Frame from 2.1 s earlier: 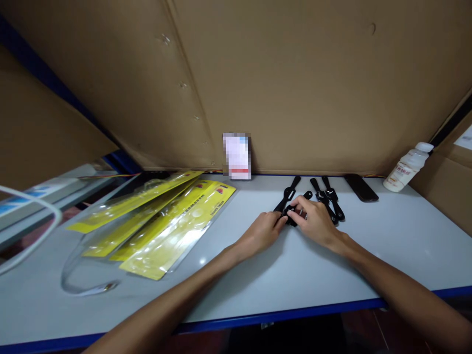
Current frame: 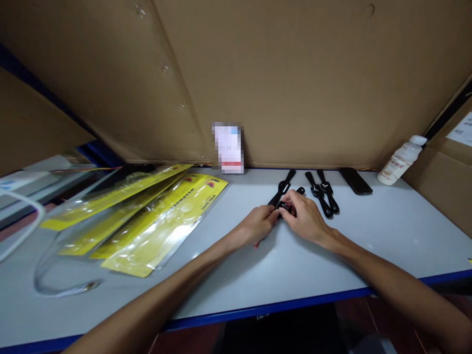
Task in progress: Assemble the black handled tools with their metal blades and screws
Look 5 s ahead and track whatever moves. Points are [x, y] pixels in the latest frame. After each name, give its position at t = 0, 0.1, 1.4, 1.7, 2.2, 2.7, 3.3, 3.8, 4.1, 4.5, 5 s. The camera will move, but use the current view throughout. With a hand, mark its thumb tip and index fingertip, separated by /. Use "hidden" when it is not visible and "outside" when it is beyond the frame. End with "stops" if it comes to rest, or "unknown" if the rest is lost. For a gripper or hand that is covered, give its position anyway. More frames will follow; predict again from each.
black tool handle: [283, 206] [284, 207] [284, 208] [279, 194] [258, 185] [267, 191] [282, 193] stops
left hand: [278, 212]/[275, 223] [278, 211]/[276, 223] [281, 207]/[277, 222] [274, 199]/[270, 211] [254, 190]/[254, 200] [262, 195]/[260, 196] [278, 208]/[281, 190] [273, 196]/[278, 191] [267, 198]/[278, 195] [267, 199]/[278, 188] [269, 199]/[279, 191]
right hand: [283, 208]/[282, 204] [284, 206]/[285, 206] [294, 204]/[292, 204] [310, 205]/[310, 203] [317, 182]/[316, 188] [321, 186]/[322, 187] [313, 189]/[315, 189] [313, 190]/[315, 198] [319, 185]/[323, 190] [306, 195]/[316, 188] [310, 197]/[316, 192]

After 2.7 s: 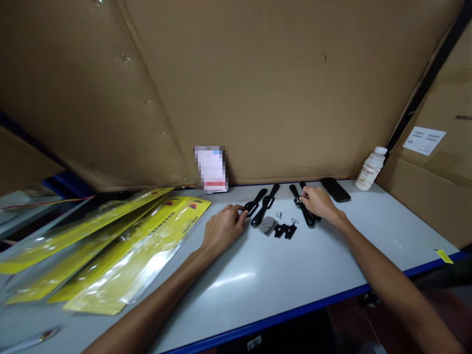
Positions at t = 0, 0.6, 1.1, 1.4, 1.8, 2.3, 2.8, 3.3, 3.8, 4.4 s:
black tool handle: [251, 206] [265, 207] stops
black tool handle: [299, 202] [298, 202] [298, 209] [299, 209] [300, 208] [299, 206] [293, 198] [274, 205] [272, 212] [273, 213]
left hand: [246, 211]/[245, 212] [262, 223]/[265, 204] [256, 211]/[261, 206] [250, 213]/[261, 210] [250, 215]/[261, 203] [252, 215]/[262, 206] [266, 218]/[274, 211] [271, 223]/[272, 227] [272, 219]/[269, 237] [269, 224]/[270, 234]
right hand: [303, 197]/[304, 197] [296, 200]/[298, 200] [297, 202]/[300, 209] [301, 196]/[306, 201] [290, 206]/[299, 199] [293, 208]/[300, 203] [285, 194]/[293, 196] [266, 203]/[277, 203] [269, 215]/[280, 225] [273, 221]/[276, 225]

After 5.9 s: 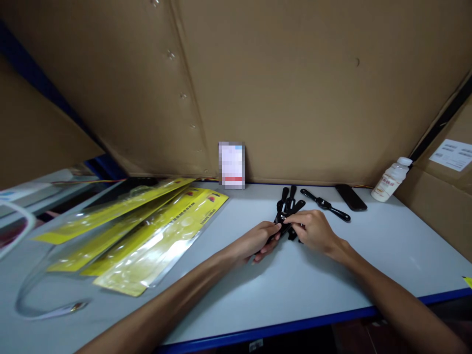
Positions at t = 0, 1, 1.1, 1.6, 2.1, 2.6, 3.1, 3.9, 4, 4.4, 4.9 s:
black tool handle: [284, 219] [281, 222] [282, 221] [283, 222] [287, 221] [288, 222] [288, 224] [289, 221] [288, 220] [269, 203] [264, 206]
left hand: [283, 224]/[276, 238] [281, 225]/[277, 238] [282, 224]/[277, 238] [282, 225]/[277, 239] [286, 226]/[279, 240] [285, 224]/[276, 240] [290, 226]/[278, 243] [289, 218]/[277, 239] [289, 218]/[277, 238] [267, 207]/[260, 225] [260, 209]/[258, 219]
right hand: [295, 222]/[280, 223] [295, 221]/[278, 220] [295, 221]/[278, 223] [292, 222]/[277, 222] [293, 226]/[292, 226] [300, 227]/[299, 229] [289, 225]/[285, 221] [295, 214]/[299, 219] [302, 203]/[308, 207] [316, 206]/[320, 208] [323, 201]/[323, 203]

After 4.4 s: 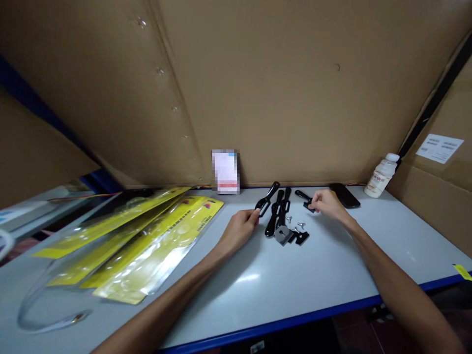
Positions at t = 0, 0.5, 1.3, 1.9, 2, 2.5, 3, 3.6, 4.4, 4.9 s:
black tool handle: [263, 206] [260, 209] [265, 212] [271, 204] [272, 206] [274, 201] [276, 197] [278, 197] [273, 200] [273, 200]
black tool handle: [313, 202] [316, 201] [318, 203] [316, 201] [317, 203] [317, 202] [318, 203] [312, 189] [277, 199] [284, 203]
left hand: [261, 210]/[256, 227] [255, 212]/[254, 222] [270, 216]/[263, 212] [278, 222]/[278, 207] [279, 222]/[280, 207] unknown
right hand: [310, 206]/[313, 207] [317, 200]/[317, 202] [330, 210]/[327, 209] [329, 210]/[326, 209] [328, 210]/[326, 209] [326, 211]/[325, 210] [324, 213]/[327, 214] [314, 198]/[321, 206] [273, 221]/[278, 227] [283, 205]/[283, 219]

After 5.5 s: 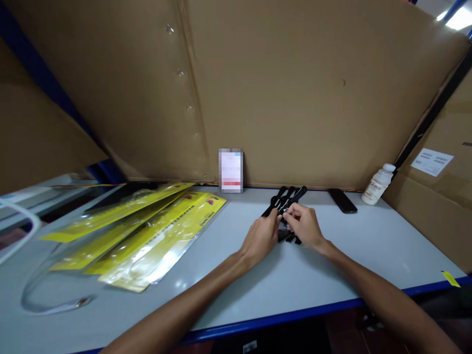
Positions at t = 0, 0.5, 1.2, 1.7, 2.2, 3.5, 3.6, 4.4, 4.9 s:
black tool handle: [285, 210] [285, 217] [284, 218] [284, 221] [284, 220] [288, 220] [289, 224] [287, 219] [266, 201]
left hand: [278, 219]/[280, 224] [288, 216]/[281, 230] [285, 219]/[281, 231] [284, 220]/[280, 231] [282, 220]/[280, 230] [290, 219]/[282, 233] [293, 223]/[284, 237] [285, 223]/[279, 233] [266, 205]/[265, 214]
right hand: [283, 215]/[287, 219] [293, 215]/[283, 216] [292, 216]/[280, 216] [293, 216]/[281, 218] [294, 216]/[282, 216] [301, 206]/[298, 206] [293, 217]/[290, 212] [309, 203]/[314, 207] [310, 211]/[308, 214]

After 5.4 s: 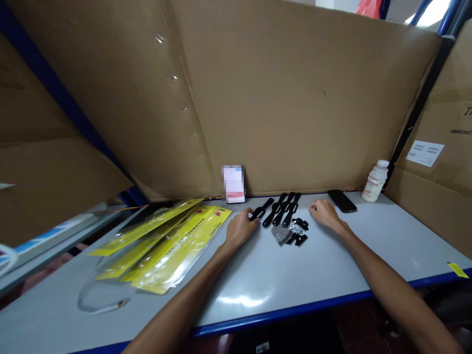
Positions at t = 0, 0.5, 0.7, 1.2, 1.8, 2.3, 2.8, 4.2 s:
black tool handle: [259, 212] [261, 213] [262, 212] [267, 209] stops
left hand: [258, 218]/[254, 215] [253, 226]/[253, 217] [253, 228]/[253, 223] [262, 221]/[260, 221] [254, 220]/[263, 210] [265, 217]/[270, 217] [263, 221]/[274, 219] [266, 214]/[267, 210]
right hand: [311, 209]/[310, 211] [311, 209]/[310, 210] [311, 209]/[311, 210] [312, 210]/[310, 211] [306, 211]/[307, 215] [303, 212]/[301, 214] [307, 210]/[305, 212] [277, 241]/[284, 229]

